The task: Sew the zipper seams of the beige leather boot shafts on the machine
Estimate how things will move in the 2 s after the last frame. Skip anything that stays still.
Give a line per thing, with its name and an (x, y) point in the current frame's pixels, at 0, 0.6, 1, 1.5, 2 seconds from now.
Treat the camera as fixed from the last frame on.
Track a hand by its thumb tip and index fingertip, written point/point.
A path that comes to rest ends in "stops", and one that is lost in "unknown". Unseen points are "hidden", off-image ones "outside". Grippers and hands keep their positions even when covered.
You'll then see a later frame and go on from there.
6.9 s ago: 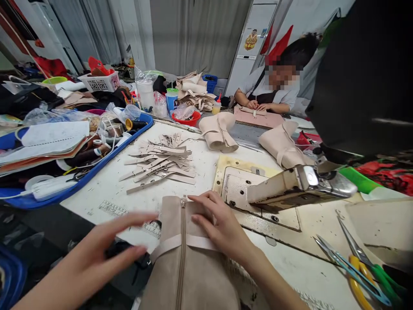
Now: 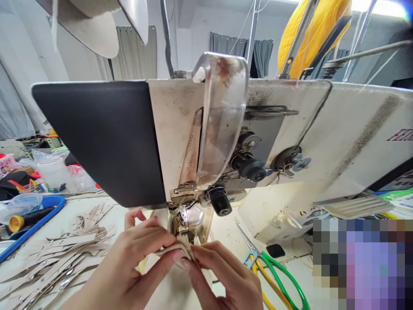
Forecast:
beige leather boot shaft with zipper: (176, 276) (178, 273) (181, 270) (179, 282) (188, 275)
left hand: (173, 243)/(174, 257) (174, 244)/(177, 245) (172, 242)/(182, 242) (169, 254)/(172, 260) (171, 266)/(188, 274)
right hand: (188, 259)/(184, 252) (194, 242)/(188, 241) (194, 243)/(191, 233) unknown

